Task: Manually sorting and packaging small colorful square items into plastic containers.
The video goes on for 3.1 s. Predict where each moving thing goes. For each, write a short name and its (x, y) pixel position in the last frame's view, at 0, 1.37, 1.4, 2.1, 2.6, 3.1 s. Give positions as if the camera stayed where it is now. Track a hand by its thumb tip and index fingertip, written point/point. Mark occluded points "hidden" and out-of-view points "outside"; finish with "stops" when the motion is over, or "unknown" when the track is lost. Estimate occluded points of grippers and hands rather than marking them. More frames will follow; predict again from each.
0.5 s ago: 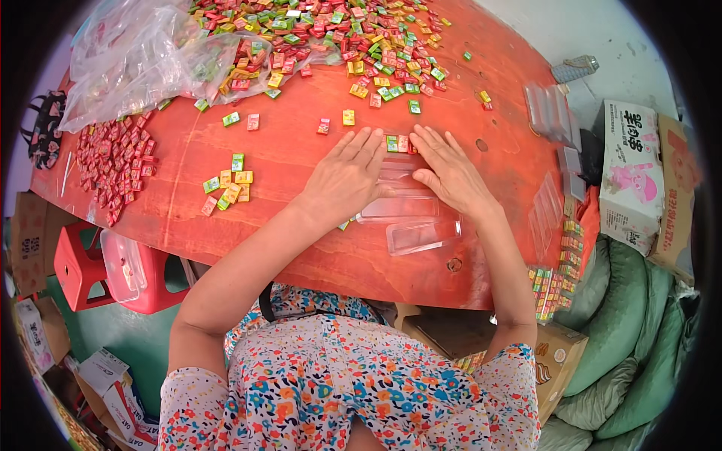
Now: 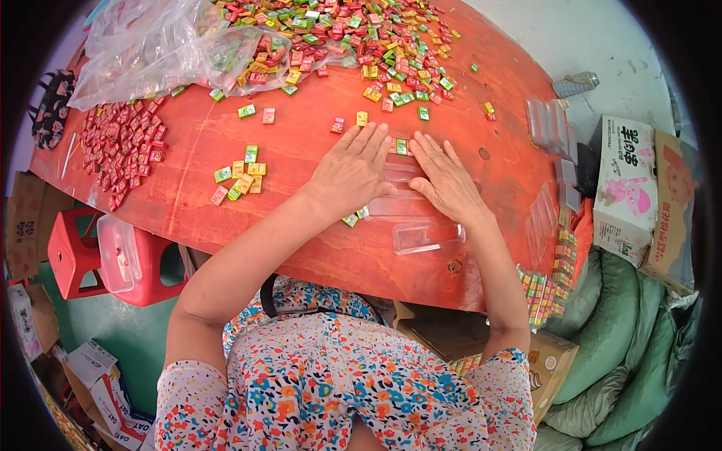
red wrapped candy: (337, 125) (337, 125) (340, 127) (291, 190) stops
pink wrapped candy: (219, 195) hidden hidden hidden hidden (233, 198)
yellow wrapped candy: (244, 183) hidden hidden hidden (242, 171) (217, 184)
left hand: (390, 187)/(387, 137) (266, 183)/(253, 140) (265, 188)/(251, 145) (250, 190)/(251, 162) (282, 226)/(280, 211) (224, 191)/(219, 176)
right hand: (406, 184)/(411, 140) (358, 138)/(352, 113) (351, 135)/(343, 114) (278, 168)/(265, 161) (270, 166)/(249, 158) (249, 168)/(241, 156)

